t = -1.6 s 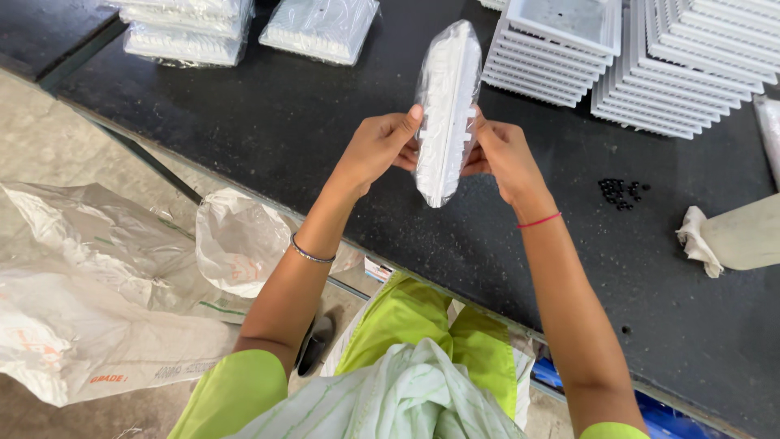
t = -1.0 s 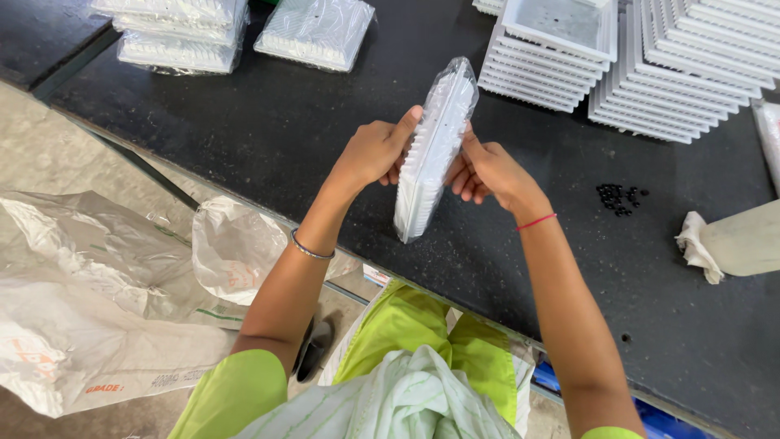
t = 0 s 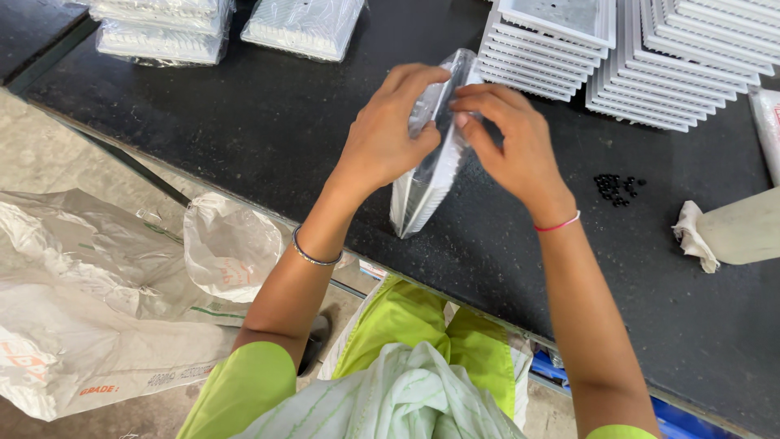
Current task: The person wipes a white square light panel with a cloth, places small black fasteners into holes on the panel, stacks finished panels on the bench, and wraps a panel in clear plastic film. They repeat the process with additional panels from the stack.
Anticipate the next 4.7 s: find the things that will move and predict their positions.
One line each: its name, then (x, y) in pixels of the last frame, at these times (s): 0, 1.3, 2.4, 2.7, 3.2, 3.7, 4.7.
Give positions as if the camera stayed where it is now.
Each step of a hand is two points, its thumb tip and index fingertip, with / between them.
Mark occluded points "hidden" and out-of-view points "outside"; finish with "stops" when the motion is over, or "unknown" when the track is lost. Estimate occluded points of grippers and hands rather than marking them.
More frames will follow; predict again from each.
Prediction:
white square ribbed light panel: (414, 152) (471, 184) (486, 175) (521, 175) (543, 174) (531, 173) (553, 190)
white square ribbed light panel: (441, 168) (530, 224) hidden hidden hidden hidden hidden
clear plastic bag: (430, 152) (474, 180) (496, 180) (529, 181) (535, 174) (519, 172) (460, 152)
left hand: (430, 129)/(441, 77) (508, 237)/(510, 218) (488, 226)/(523, 209) (543, 201)/(580, 183) (554, 169)/(579, 152) (462, 132)/(451, 147) (439, 121)/(428, 120)
right hand: (463, 121)/(458, 108) (543, 155)/(545, 153) (606, 176)/(615, 176) (632, 178)/(642, 178) (596, 193)/(590, 186) (558, 196)/(561, 194) (593, 213)/(594, 210)

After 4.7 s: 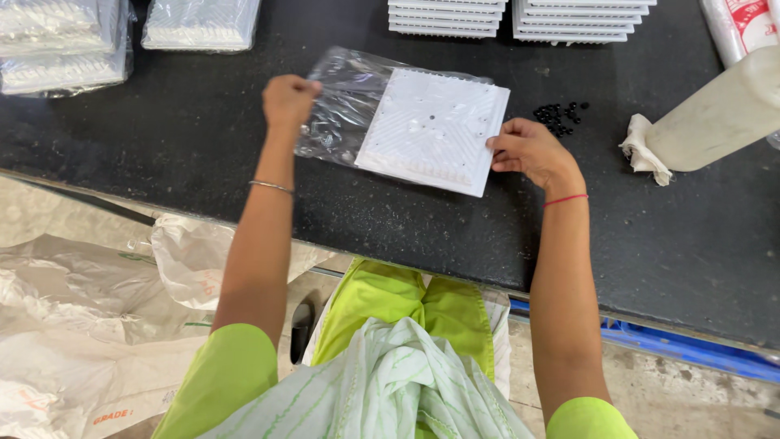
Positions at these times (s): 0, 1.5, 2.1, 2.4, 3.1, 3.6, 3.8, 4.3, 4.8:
white square ribbed light panel: (433, 127) (417, 100) (401, 103) (367, 107) (381, 108) (400, 106) (399, 100) (410, 111) (408, 118)
left hand: (322, 82)/(313, 84) (231, 242)/(226, 240) (156, 194)/(139, 182) (201, 222)/(195, 212) (182, 197)/(211, 195) (352, 49)/(356, 45) (351, 52)/(359, 45) (349, 69)/(356, 62) (347, 66)/(355, 61)
right hand: (492, 142)/(496, 139) (472, 112)/(472, 105) (453, 112)/(452, 110) (417, 116)/(418, 114) (440, 105)/(441, 106) (459, 113)/(457, 113) (446, 112)/(446, 106) (459, 109)/(456, 104) (526, 103)/(527, 100)

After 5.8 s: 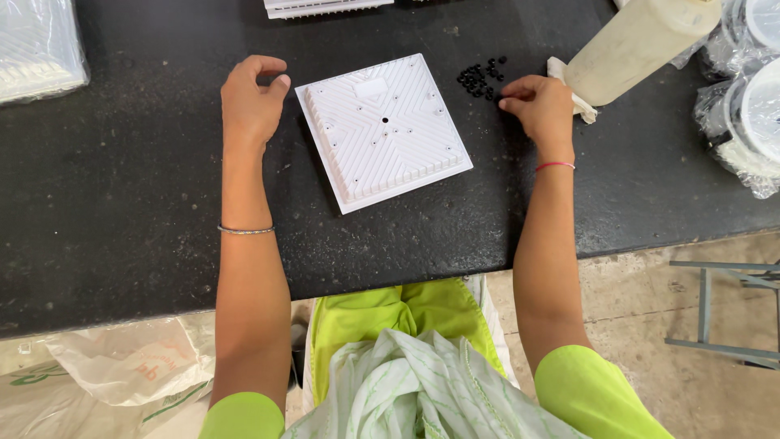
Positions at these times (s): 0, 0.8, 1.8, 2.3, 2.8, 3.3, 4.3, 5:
white square ribbed light panel: (384, 130) (384, 130) (384, 130) (384, 130) (384, 130) (384, 130) (388, 96) (405, 65)
small black fastener: (498, 100) (386, 109) (361, 124) (370, 122) (375, 122) (378, 121) (387, 83) (405, 54)
left hand: (283, 80)/(280, 64) (259, 74)/(250, 63) (235, 76)/(227, 64) (238, 76)/(230, 66) (250, 71)/(243, 59) (275, 104)/(287, 115) (309, 65)/(302, 55) (334, 40)/(332, 40)
right hand: (506, 104)/(509, 91) (390, 117)/(381, 101) (361, 134)/(346, 117) (368, 127)/(340, 58) (376, 120)/(345, 58) (442, 102)/(441, 100) (450, 70)/(439, 75) (478, 56)/(463, 44)

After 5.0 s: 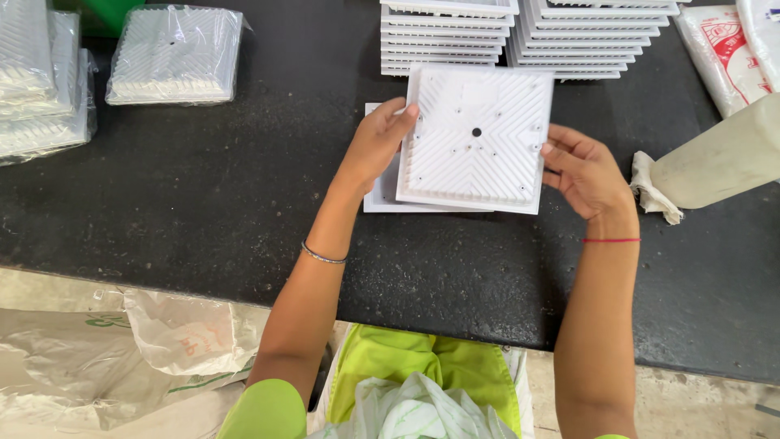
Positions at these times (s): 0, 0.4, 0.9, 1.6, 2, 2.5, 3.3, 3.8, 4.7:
white square ribbed light panel: (475, 138) (474, 91) (448, 128) (420, 107) (427, 102) (418, 104) (415, 93) (428, 95) (432, 95)
small black fastener: (477, 132) (459, 119) (441, 131) (417, 114) (418, 111) (411, 113) (403, 100) (408, 106) (412, 105)
left hand: (415, 111)/(413, 107) (355, 83)/(375, 51) (351, 73)/(407, 87) (341, 79)/(376, 78) (331, 72)/(380, 67) (321, 74)/(369, 70) (328, 76)/(361, 62) (328, 80)/(358, 53) (298, 79)/(355, 51)
right hand: (547, 146)/(535, 132) (529, 149)/(534, 131) (527, 147)/(504, 146) (499, 144)/(485, 130) (497, 141)/(484, 126) (495, 144)/(482, 126) (409, 184)/(401, 166) (414, 191)/(395, 174) (421, 185)/(403, 176)

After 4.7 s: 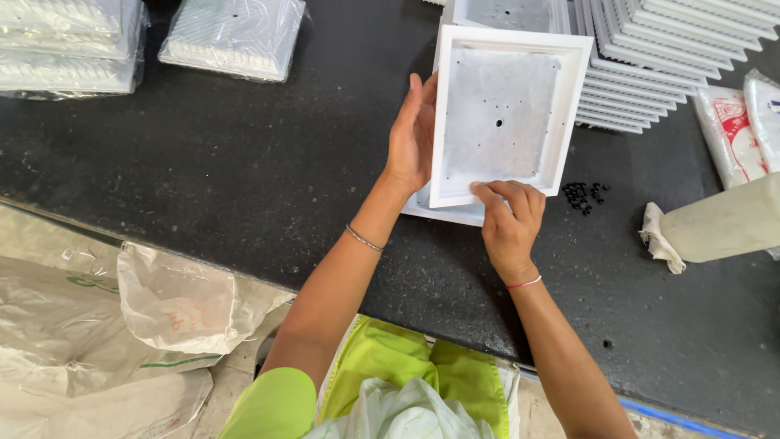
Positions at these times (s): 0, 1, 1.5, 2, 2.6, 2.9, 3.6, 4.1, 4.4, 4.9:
white square ribbed light panel: (505, 117) outside hidden hidden hidden hidden hidden hidden hidden hidden
white square ribbed light panel: (441, 211) (441, 211) (441, 211) (441, 211) (477, 168) (518, 140) (522, 142) (525, 143) (526, 145) (519, 154)
left hand: (411, 79)/(458, 64) (289, 49)/(332, 25) (291, 49)/(332, 29) (352, 68)/(368, 67) (422, 124)/(423, 136) (449, 120)/(454, 104) (451, 122)/(457, 103) (453, 123)/(459, 103) (455, 125)/(460, 105) (447, 124)/(460, 110)
right hand: (490, 198)/(478, 186) (495, 17)/(483, 7) unknown

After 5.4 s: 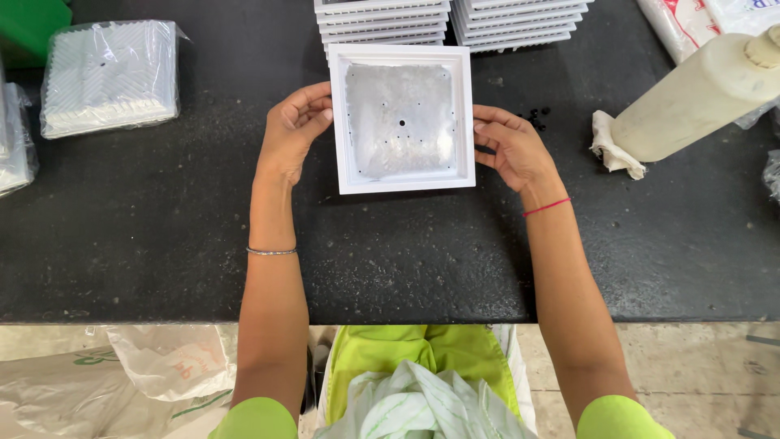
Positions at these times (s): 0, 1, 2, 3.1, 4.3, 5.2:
white square ribbed light panel: (402, 121) (439, 123) (414, 145) (403, 160) (405, 156) (411, 168)
small black fastener: hidden hidden hidden hidden (540, 138) (423, 155)
left hand: (334, 113)/(336, 87) (349, 103)/(350, 93) (353, 116)/(360, 119) (343, 123)/(344, 124) (350, 120)/(348, 125) (377, 138)/(362, 135)
right hand: (478, 124)/(469, 112) (507, 113)/(495, 109) (483, 123)/(475, 120) (544, 141)/(548, 129) (547, 144)/(551, 131) (429, 161)/(421, 147)

